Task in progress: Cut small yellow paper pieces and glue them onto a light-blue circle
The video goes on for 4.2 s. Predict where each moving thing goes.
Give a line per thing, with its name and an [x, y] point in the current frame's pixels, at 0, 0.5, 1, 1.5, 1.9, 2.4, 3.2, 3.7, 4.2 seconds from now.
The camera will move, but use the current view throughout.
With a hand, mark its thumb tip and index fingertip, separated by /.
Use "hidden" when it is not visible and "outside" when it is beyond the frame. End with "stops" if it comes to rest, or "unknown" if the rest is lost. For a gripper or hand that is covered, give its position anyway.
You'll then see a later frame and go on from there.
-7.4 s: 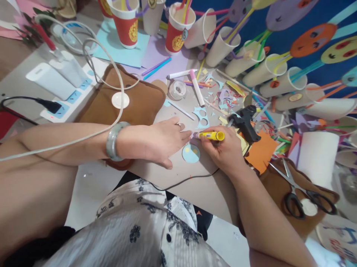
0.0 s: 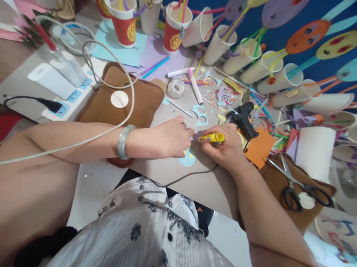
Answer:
yellow glue pen: [213, 138] [215, 138] [213, 139] [213, 138] [215, 138] [210, 134] [216, 137] [261, 123] [259, 87]
left hand: [182, 152]/[178, 143] [182, 152]/[177, 143] [182, 153]/[176, 143] [182, 152]/[177, 144] [182, 153]/[177, 144] [182, 152]/[177, 144] [182, 151]/[176, 143] [183, 151]/[178, 141] [186, 142]/[180, 138]
right hand: [201, 139]/[203, 139] [204, 138]/[206, 139] [202, 139]/[204, 138] [202, 140]/[204, 140] [203, 139]/[205, 139] [203, 134]/[204, 133] [204, 138]/[206, 138] [254, 124]/[261, 116] [252, 85]/[256, 88]

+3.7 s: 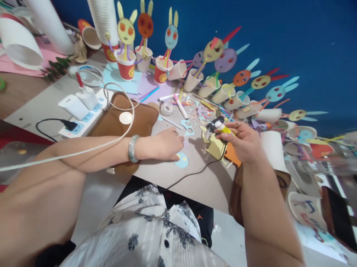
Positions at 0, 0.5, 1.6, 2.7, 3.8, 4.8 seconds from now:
yellow glue pen: [225, 129] [222, 107] hidden [230, 112] stops
light-blue paper circle with yellow eyes: [181, 160] [181, 160] [181, 160] [182, 160] [181, 163] [194, 148]
purple paper ear: hidden hidden [204, 131] [211, 151] [204, 160] [212, 136]
left hand: [178, 156]/[173, 149] [180, 148]/[174, 146] [182, 140]/[181, 143] [184, 159]/[182, 151] [178, 162]/[179, 157] [191, 149]/[195, 150]
right hand: [223, 131]/[227, 125] [219, 105]/[222, 107] [207, 131]/[207, 131] [212, 152]/[214, 155] [208, 160]/[207, 162] [211, 139]/[212, 142]

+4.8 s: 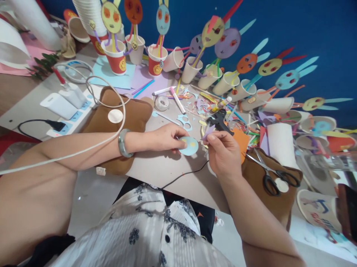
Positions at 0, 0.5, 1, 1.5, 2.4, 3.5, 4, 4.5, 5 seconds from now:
light-blue paper circle with yellow eyes: [189, 145] [190, 153] [190, 153] [189, 153] [187, 152] [185, 123] [183, 124] stops
purple paper ear: [209, 132] [198, 136] [196, 136] [196, 136] [194, 138] [184, 108] stops
left hand: [187, 147]/[191, 147] [191, 150]/[187, 151] [192, 150]/[185, 149] [190, 149]/[186, 147] [191, 146]/[185, 148] [184, 117]/[180, 120] [182, 116]/[176, 120] [184, 121]/[179, 121] [184, 121]/[177, 120]
right hand: [208, 135]/[210, 138] [198, 137]/[200, 138] [196, 139]/[197, 140] [195, 139]/[197, 141] [191, 143]/[198, 138] [189, 138]/[188, 139] [180, 132]/[180, 129] [179, 133]/[178, 129] [177, 134]/[178, 131]

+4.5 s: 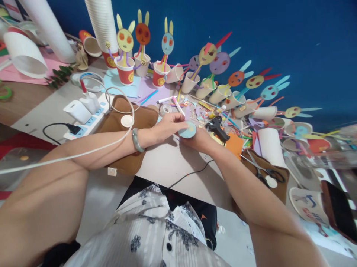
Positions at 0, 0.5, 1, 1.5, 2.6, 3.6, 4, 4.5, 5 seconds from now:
light-blue paper circle with yellow eyes: [187, 130] [186, 129] [188, 132] [190, 138] stops
purple paper ear: [187, 114] [187, 114] [187, 118] [188, 124] stops
left hand: [189, 126]/[185, 125] [189, 125]/[183, 125] [193, 130]/[186, 127] [194, 136]/[189, 133] [192, 138]/[187, 135] [192, 138]/[187, 135] [190, 137]/[187, 136] [190, 136]/[187, 135] [189, 133]/[186, 135]
right hand: [182, 137]/[180, 133] [180, 138]/[180, 135] [203, 128]/[206, 130] [201, 127]/[203, 131] [198, 129]/[201, 133] [192, 134]/[202, 130] [194, 133]/[201, 130] [192, 133]/[196, 136] [192, 133]/[197, 137]

